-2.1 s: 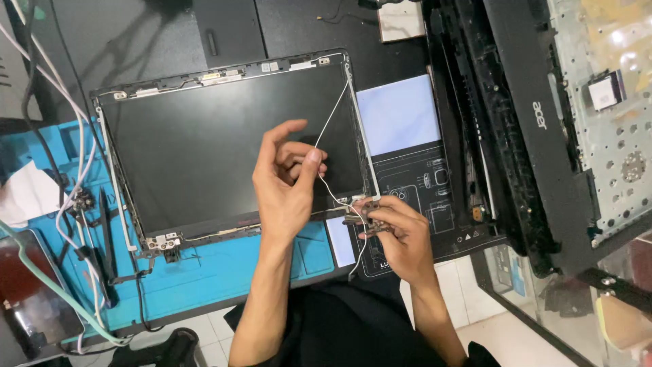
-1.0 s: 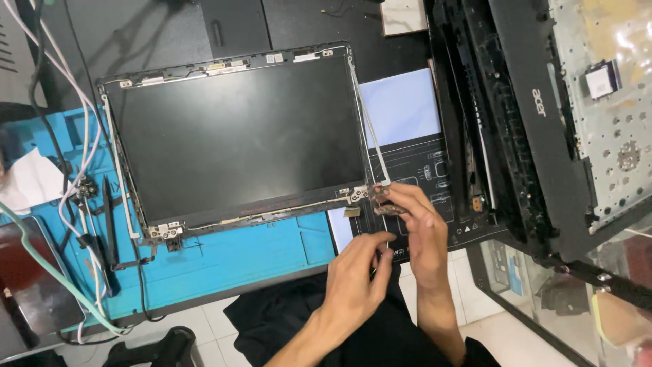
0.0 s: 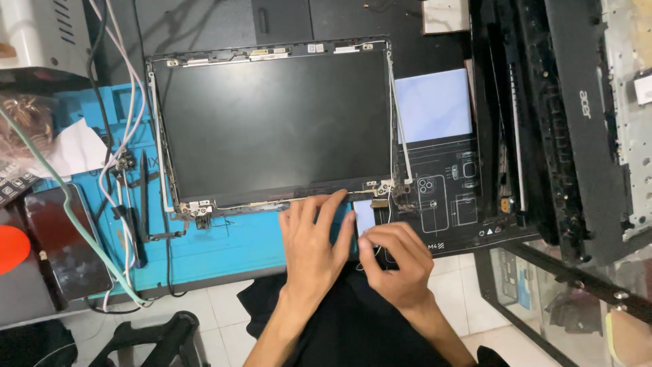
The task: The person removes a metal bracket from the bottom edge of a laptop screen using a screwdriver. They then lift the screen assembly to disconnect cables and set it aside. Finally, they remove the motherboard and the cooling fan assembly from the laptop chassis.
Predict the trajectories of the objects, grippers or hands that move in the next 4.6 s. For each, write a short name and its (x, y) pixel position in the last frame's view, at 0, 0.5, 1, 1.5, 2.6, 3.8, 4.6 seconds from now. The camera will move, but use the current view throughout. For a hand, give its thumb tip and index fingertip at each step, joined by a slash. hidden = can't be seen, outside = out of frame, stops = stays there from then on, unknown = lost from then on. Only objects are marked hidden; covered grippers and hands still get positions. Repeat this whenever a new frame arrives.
left hand: (352, 215)/(342, 191) (374, 232)/(377, 220) (365, 232)/(365, 227) (371, 243)/(368, 229) (339, 224)/(341, 200) (334, 226)/(339, 202) (325, 226)/(331, 217)
right hand: (363, 236)/(368, 236) (387, 210)/(390, 195) (383, 208)/(385, 196) (371, 210)/(378, 200) (365, 204)/(372, 201) (353, 198)/(358, 195) (352, 191)/(359, 196)

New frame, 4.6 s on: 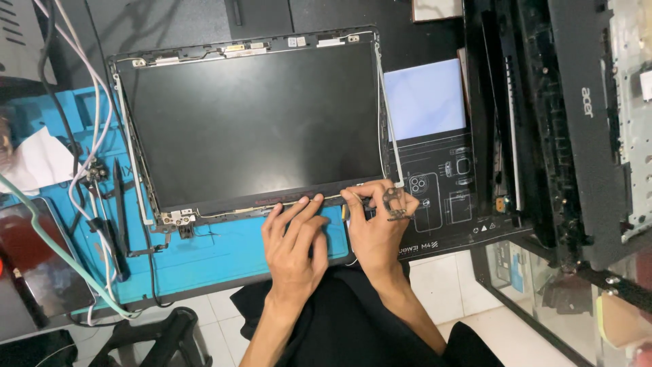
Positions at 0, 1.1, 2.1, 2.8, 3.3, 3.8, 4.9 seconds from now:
thin white antenna wire: (384, 175) (384, 175) (383, 189) (390, 186) (393, 185) (389, 179) (389, 179)
grey display cable with connector: (330, 198) (330, 204) (340, 205) (317, 200) stops
left hand: (317, 228)/(323, 219) (316, 226)/(322, 204) (366, 231)/(366, 199) (387, 238)/(385, 207) (281, 224)/(272, 202) (281, 226)/(279, 202) (285, 227)/(283, 202)
right hand: (344, 191)/(351, 196) (419, 217)/(430, 214) (390, 226)/(395, 225) (383, 264)/(380, 270) (342, 252)/(356, 259) (333, 206)/(330, 189) (332, 205)/(338, 200)

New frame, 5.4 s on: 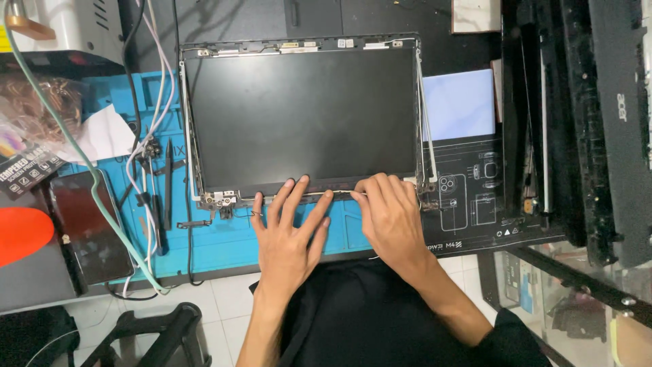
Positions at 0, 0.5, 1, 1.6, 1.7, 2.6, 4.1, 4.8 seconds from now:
grey display cable with connector: (348, 192) (348, 190) (350, 198) (352, 198) (351, 195) (332, 203) stops
left hand: (328, 221)/(330, 192) (328, 221)/(330, 192) (325, 219)/(328, 191) (323, 220)/(329, 192) (322, 219)/(325, 192) (293, 213)/(289, 195) stops
right hand: (356, 193)/(360, 191) (355, 189)/(361, 188) (355, 203)/(360, 202) (356, 201)/(360, 201) (357, 197)/(362, 197) (319, 206)/(319, 195) (315, 190)/(314, 188) (313, 191)/(313, 189)

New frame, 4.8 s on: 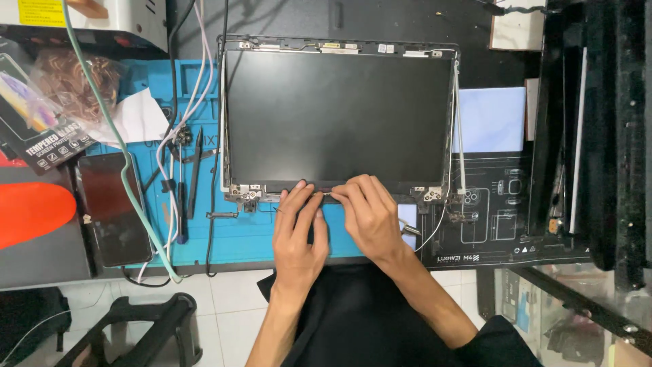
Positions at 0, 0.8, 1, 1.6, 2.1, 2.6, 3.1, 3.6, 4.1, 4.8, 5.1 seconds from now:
left hand: (317, 211)/(320, 194) (316, 212)/(321, 195) (316, 210)/(318, 194) (318, 210)/(319, 194) (318, 210)/(319, 192) (314, 211)/(312, 191) (298, 215)/(299, 194) (289, 212)/(289, 194) (290, 212)/(292, 196) (264, 223)/(252, 210) (259, 223)/(251, 216)
right hand: (339, 191)/(340, 190) (339, 191)/(341, 191) (338, 195)/(341, 193) (338, 204)/(339, 197) (337, 192)/(341, 189) (335, 188)/(337, 185) (328, 198)/(329, 191) (330, 192)/(330, 190) (324, 201)/(328, 193) (305, 197)/(305, 185) (289, 203)/(283, 193)

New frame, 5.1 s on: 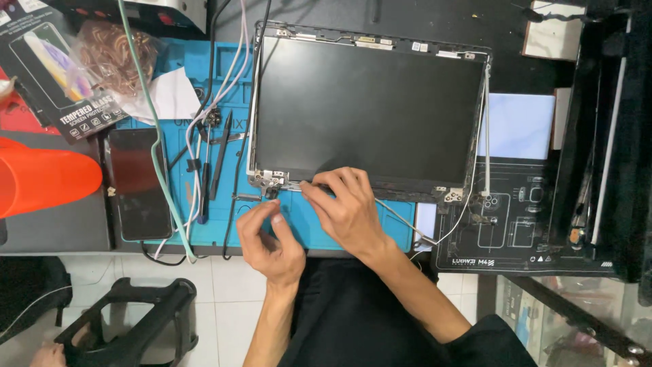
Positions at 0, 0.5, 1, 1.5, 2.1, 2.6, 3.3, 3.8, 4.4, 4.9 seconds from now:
grey display cable with connector: (377, 201) (368, 196) (367, 195) (365, 195) (363, 198) (372, 200) stops
left hand: (276, 213)/(269, 205) (275, 212)/(271, 204) (278, 212)/(274, 205) (280, 211)/(277, 203) (290, 205)/(287, 191) (292, 206)/(291, 193) (292, 206)/(288, 196) (297, 209)/(292, 199) (295, 208)/(290, 199) (301, 213)/(294, 202)
right hand: (307, 196)/(304, 185) (295, 190)/(299, 186) (304, 196)/(300, 185) (299, 185)/(303, 183) (317, 189)/(317, 181) (310, 193)/(305, 186) (307, 192)/(305, 185) stops

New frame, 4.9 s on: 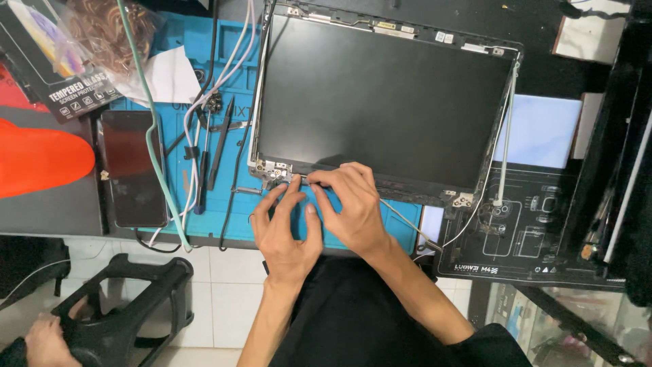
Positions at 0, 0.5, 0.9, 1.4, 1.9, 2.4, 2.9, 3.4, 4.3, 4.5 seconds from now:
thin black antenna wire: hidden (279, 196) (281, 195) (293, 195) (269, 194) (287, 198) (299, 191) (291, 198) (300, 191) (299, 194)
left hand: (308, 206)/(302, 194) (274, 209)/(269, 202) (284, 208)/(278, 209) (298, 209)/(294, 212) (261, 208)/(259, 213) (285, 213)/(281, 213) (311, 214)/(308, 204) (285, 216)/(284, 208) (311, 206)/(311, 197) (313, 214)/(313, 209)
right hand: (313, 186)/(314, 179) (308, 194)/(294, 172) (307, 195)/(292, 172) (305, 196)/(291, 174) (313, 196)/(290, 173) (312, 198)/(290, 176) (302, 196)/(301, 175) (302, 197)/(289, 170) (335, 200)/(324, 196) (321, 201)/(297, 177)

